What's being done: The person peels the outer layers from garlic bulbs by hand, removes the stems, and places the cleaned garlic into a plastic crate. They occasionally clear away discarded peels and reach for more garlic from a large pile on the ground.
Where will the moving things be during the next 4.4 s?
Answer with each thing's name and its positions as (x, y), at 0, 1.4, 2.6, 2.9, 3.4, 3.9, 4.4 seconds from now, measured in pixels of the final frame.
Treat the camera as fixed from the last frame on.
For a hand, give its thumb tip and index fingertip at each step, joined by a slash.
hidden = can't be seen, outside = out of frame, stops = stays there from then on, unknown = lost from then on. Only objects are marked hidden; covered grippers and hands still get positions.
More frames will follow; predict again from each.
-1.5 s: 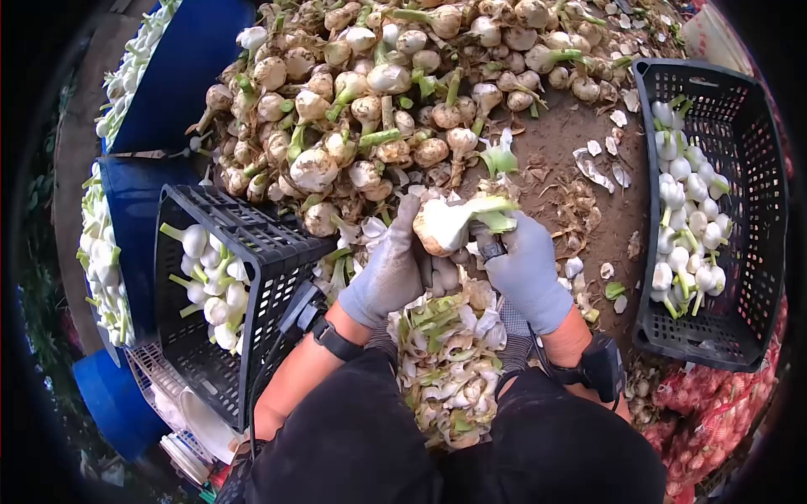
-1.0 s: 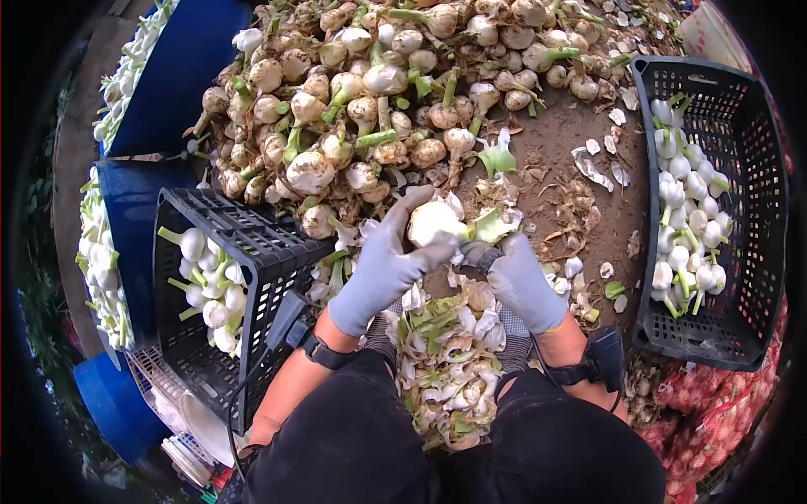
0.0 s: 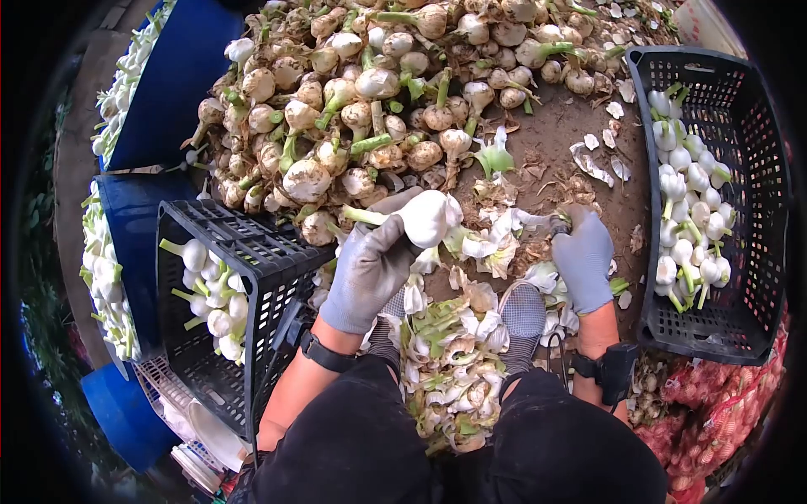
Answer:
garlic bulb: hidden (444, 228) (444, 211) (457, 221) (458, 256) (387, 187) (607, 184)
small dark-handled knife: (550, 223) hidden hidden hidden hidden (551, 257) hidden
left hand: (392, 216)/(416, 188) (455, 260)/(451, 200) (443, 233)/(442, 207) (474, 269)/(469, 201) (478, 281)/(472, 238) (410, 218)/(394, 169) (421, 207)/(423, 189)
right hand: (564, 225)/(564, 211) (457, 226)/(449, 238) (473, 236)/(477, 243) (472, 255)/(471, 244) (496, 250)/(488, 232) (539, 265)/(527, 237) (631, 206)/(606, 141)

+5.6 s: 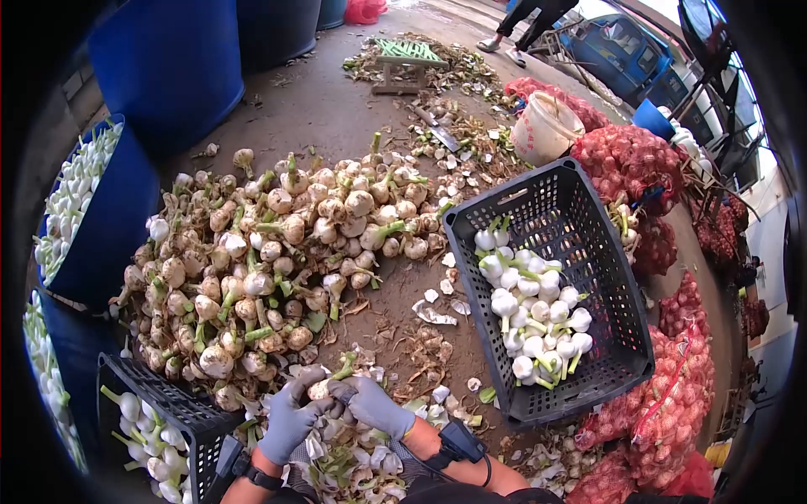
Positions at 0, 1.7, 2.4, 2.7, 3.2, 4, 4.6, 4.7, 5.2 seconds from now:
garlic bulb: (322, 389) (381, 412) (401, 415) (549, 317) hidden hidden hidden hidden hidden
garlic bulb: hidden hidden hidden hidden (361, 277) (308, 384) (326, 390) (326, 387) (315, 382)
left hand: (329, 402)/(321, 373) (336, 394)/(336, 383) (343, 389)/(345, 385) (319, 380)/(322, 371) (341, 401)/(339, 388) (314, 392)/(309, 370) (336, 402)/(328, 381) (314, 378)/(326, 372) (306, 383)/(300, 361)
right hand: (330, 380)/(328, 401) (373, 416)/(374, 413) (361, 410)/(357, 375) (529, 346)/(502, 309) (363, 281)/(366, 270) (321, 378)/(316, 384) (342, 391)/(342, 392) (351, 386)/(352, 379) (329, 397)/(345, 399)

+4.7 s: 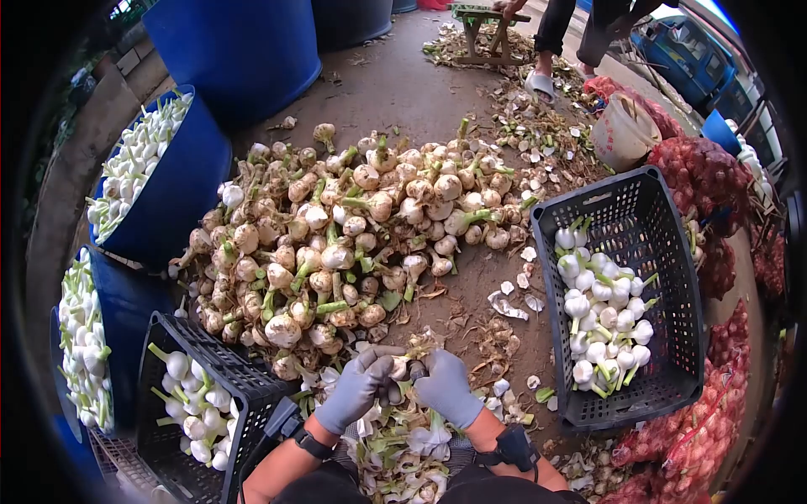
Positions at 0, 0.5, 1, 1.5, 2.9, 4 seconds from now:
garlic bulb: (441, 266) (441, 266) (441, 266) (441, 266) (448, 245) (383, 365)
left hand: (390, 357)/(400, 353) (381, 362)/(376, 339) (402, 383)/(401, 364) (390, 367)/(381, 343) (387, 338)/(391, 326) (370, 359)/(389, 341)
right hand: (421, 369)/(423, 363) (397, 378)/(411, 382) (427, 366)/(418, 356) (410, 369)/(406, 359) (434, 267)/(433, 258) (403, 363)/(402, 365)

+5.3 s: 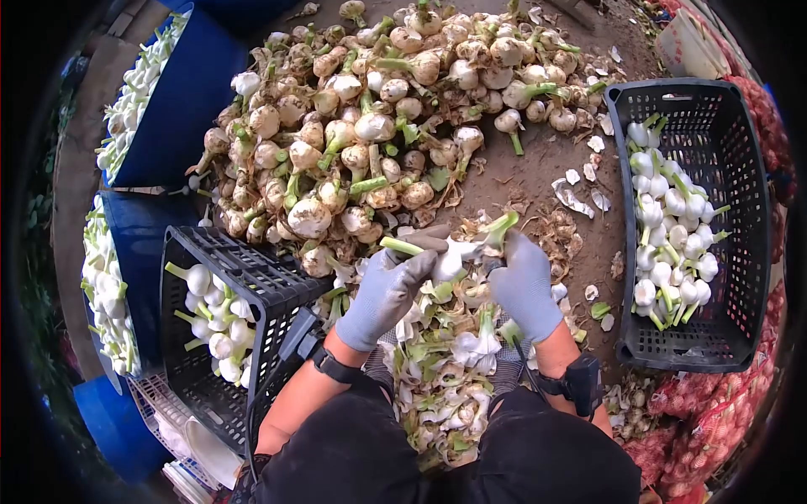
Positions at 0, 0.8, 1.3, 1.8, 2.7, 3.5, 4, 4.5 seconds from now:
garlic bulb: (441, 261) (715, 182) hidden hidden hidden hidden hidden hidden
garlic bulb: (507, 121) (507, 121) (473, 187) (449, 257) (444, 257) (431, 259) (431, 253) (412, 248)
small dark-handled knife: (489, 256) hidden hidden (481, 261) (484, 275) (462, 298) (470, 304) (454, 304)
left hand: (430, 254)/(441, 239) (427, 231)/(433, 215) (454, 235)/(437, 181) (467, 285)/(454, 229) (452, 267)/(449, 232) (436, 258)/(432, 233) (421, 252)/(421, 235) (389, 230)/(417, 239)
right hand: (488, 255)/(497, 244) (579, 170)/(580, 135) (503, 215)/(492, 203) (468, 249)/(455, 254) (471, 268)/(470, 256) (455, 292)/(446, 271) (477, 301)/(474, 270) (428, 300)/(422, 306)

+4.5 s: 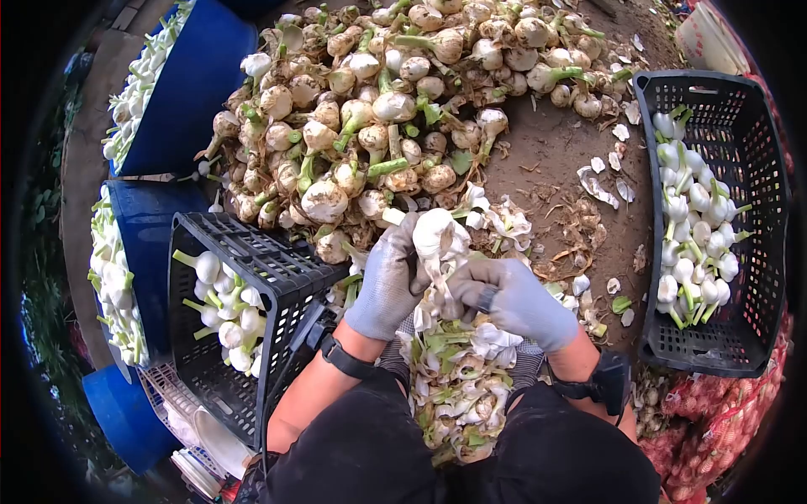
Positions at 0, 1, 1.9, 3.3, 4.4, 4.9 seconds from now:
garlic bulb: (492, 121) (493, 110) (458, 257) (535, 236) hidden hidden
garlic bulb: hidden hidden hidden hidden (448, 243) (472, 251)
small dark-handled knife: (480, 296) hidden (500, 277) hidden hidden hidden
left hand: (411, 214)/(442, 225) (453, 223)/(453, 211) (458, 266)/(463, 231) (494, 245)/(497, 214) (461, 263)/(446, 205) (470, 277)/(478, 222)
right hand: (453, 292)/(446, 297) (498, 138)/(476, 116) (486, 259)/(489, 268) (536, 254)/(532, 202) (474, 221)/(467, 255) (494, 243)/(487, 241)

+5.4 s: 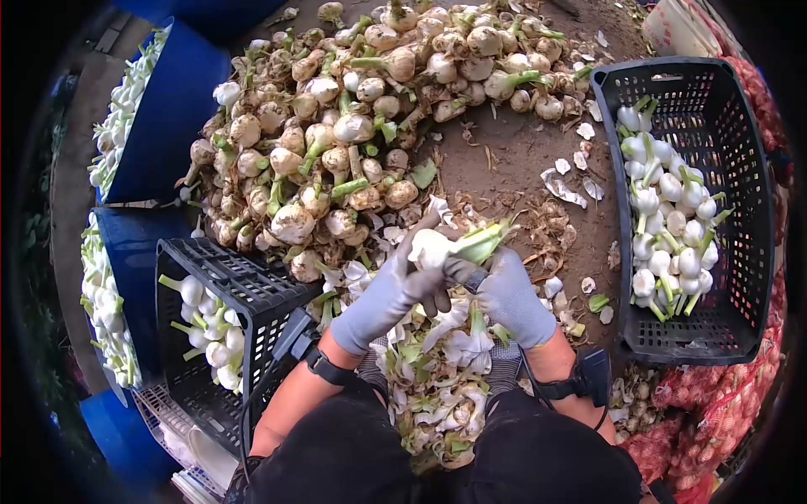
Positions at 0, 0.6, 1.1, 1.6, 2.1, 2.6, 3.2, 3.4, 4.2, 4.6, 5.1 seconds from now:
garlic bulb: (431, 249) (427, 262) (398, 241) (408, 237) hidden hidden hidden hidden hidden hidden hidden
garlic bulb: (549, 107) (549, 107) (549, 107) (549, 107) (551, 108) (439, 224) (415, 251) (420, 255) (406, 261) (418, 255) (714, 221)
small dark-handled knife: (472, 276) (463, 285) (449, 325) (458, 291) (468, 253) (476, 215) (459, 269) (463, 269) (472, 257) hidden hidden
left hand: (449, 265)/(441, 224) (415, 255)/(423, 247) (385, 236)/(400, 224) (385, 224)/(394, 223) (438, 241)/(438, 224) (451, 242)/(441, 187) (389, 239)/(427, 222) (442, 272)/(431, 226) (411, 270)/(414, 236) (436, 281)/(423, 221) (453, 352)/(465, 320)
right hand: (451, 269)/(443, 248) (463, 283)/(449, 257) (433, 340)/(432, 305) (480, 267)/(469, 224) (553, 112)/(558, 93) (469, 196)/(460, 202) (446, 259)/(458, 253) (447, 260)/(444, 248) (467, 255)/(466, 240) (448, 281)/(435, 238) (599, 207)/(588, 163)

